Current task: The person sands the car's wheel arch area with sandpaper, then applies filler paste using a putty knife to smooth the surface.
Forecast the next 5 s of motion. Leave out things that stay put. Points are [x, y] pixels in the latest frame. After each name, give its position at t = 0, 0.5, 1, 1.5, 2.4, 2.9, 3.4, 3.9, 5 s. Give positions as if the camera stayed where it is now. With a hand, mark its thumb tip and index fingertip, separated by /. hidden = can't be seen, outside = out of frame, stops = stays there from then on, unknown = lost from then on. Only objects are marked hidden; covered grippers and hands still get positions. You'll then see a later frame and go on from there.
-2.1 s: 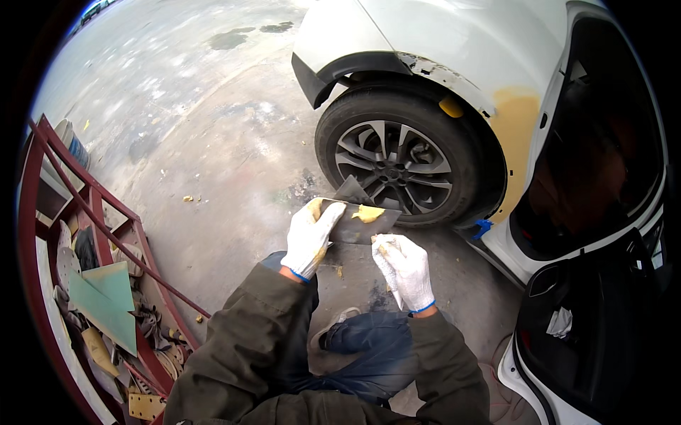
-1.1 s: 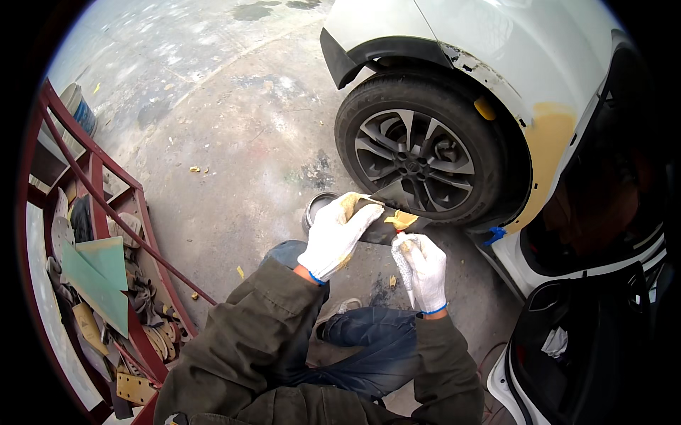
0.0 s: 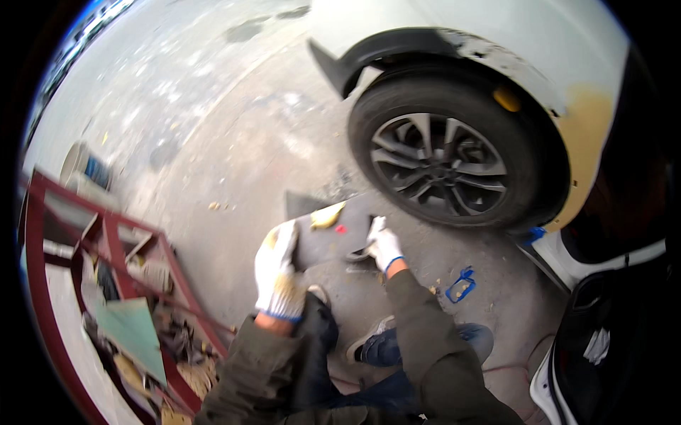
metal mixing blade with yellow filler: [330, 233] [322, 241] [338, 239] [323, 241] [338, 246] [347, 249] [344, 257] [411, 345] [392, 306]
dark putty scraper: [304, 206] [302, 212] [321, 210] [305, 212] [322, 217] [331, 219] [329, 223] [421, 293] [451, 313]
left hand: [292, 226]/[301, 223] [282, 227]/[292, 224] [306, 224]/[323, 224] [287, 227]/[301, 232] [304, 229]/[316, 241] [311, 231]/[316, 235] [313, 234]/[318, 237] [400, 310]/[401, 309] [350, 300]/[359, 283]
right hand: [376, 229]/[376, 228] [532, 136]/[555, 88] [545, 130]/[567, 74] [547, 142]/[570, 96] [492, 114]/[498, 64] [529, 149]/[529, 117] [535, 198]/[548, 166] [434, 300]/[423, 290] [452, 325]/[451, 304]

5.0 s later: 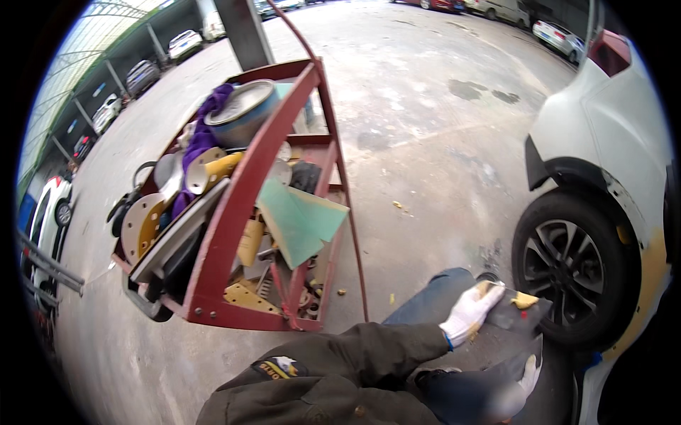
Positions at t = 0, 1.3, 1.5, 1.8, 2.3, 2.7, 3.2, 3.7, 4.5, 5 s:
metal mixing blade with yellow filler: [517, 310] [532, 349] [544, 342] [550, 334] [551, 331] [543, 352] [551, 334] [556, 334] [555, 336] [561, 331]
dark putty scraper: [529, 356] [559, 360] [562, 358] [560, 373] [554, 366] [563, 370] stops
left hand: [502, 289]/[507, 288] [542, 314]/[535, 320] [554, 309]/[546, 312] [556, 304]/[547, 310] [554, 302]/[546, 311] [557, 320]/[547, 325] [557, 306]/[547, 314] [558, 308]/[552, 312] [559, 308]/[552, 314] [562, 303]/[559, 308]
right hand: [526, 363]/[531, 352] [560, 371]/[561, 357] [559, 369]/[568, 360] [533, 372]/[548, 356] [528, 362]/[542, 349] [558, 378]/[569, 363] [537, 367]/[555, 356] stops

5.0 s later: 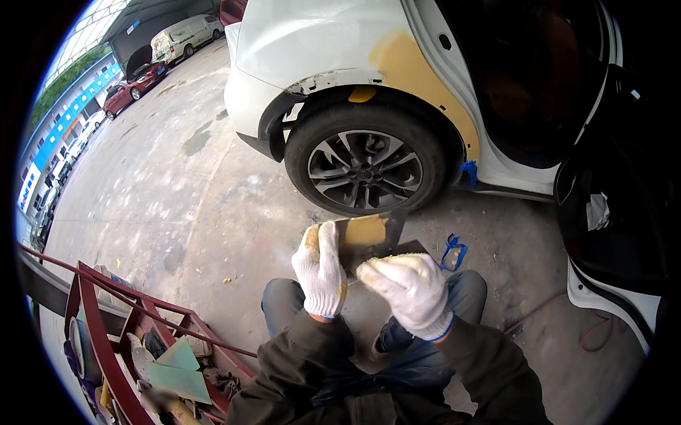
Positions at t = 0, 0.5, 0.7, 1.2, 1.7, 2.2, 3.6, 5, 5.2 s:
metal mixing blade with yellow filler: [362, 236] [370, 256] [363, 237] [363, 243] [381, 262] [357, 250] [349, 248] [335, 227] [334, 237]
dark putty scraper: [402, 251] [399, 242] [399, 240] [408, 237] [403, 243] [438, 227] hidden hidden hidden
left hand: [327, 228]/[336, 229] [340, 230]/[344, 237] [333, 228]/[339, 234] [333, 232]/[338, 232] [351, 238]/[355, 240] [316, 236]/[327, 242] [332, 237]/[335, 232] [309, 227]/[312, 228] [325, 230]/[325, 223]
right hand: [383, 279]/[370, 265] [413, 251]/[407, 232] [387, 277]/[371, 261] [387, 271]/[375, 256] [414, 252]/[405, 232] [443, 223]/[437, 211] [378, 280]/[368, 264] [327, 274]/[323, 264] [349, 260]/[349, 248]

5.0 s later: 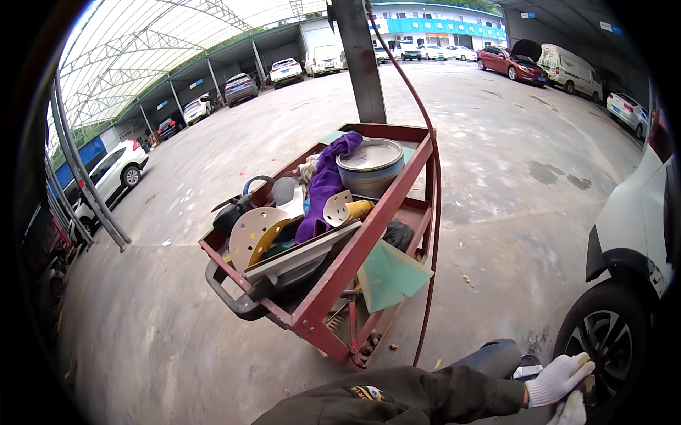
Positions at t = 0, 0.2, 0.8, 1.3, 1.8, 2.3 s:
metal mixing blade with yellow filler: [586, 380] [580, 384] [564, 393] [582, 388] [585, 391] [576, 395]
dark putty scraper: hidden hidden [575, 406] [582, 412] [581, 411] [593, 418]
left hand: [586, 362]/[581, 362] [583, 374]/[585, 369] [577, 366]/[572, 369] [583, 366]/[575, 373] stops
right hand: [568, 398]/[576, 392] [577, 406]/[585, 402] [570, 417]/[582, 404] [556, 411]/[570, 399] [556, 415]/[572, 402] outside/[587, 416]

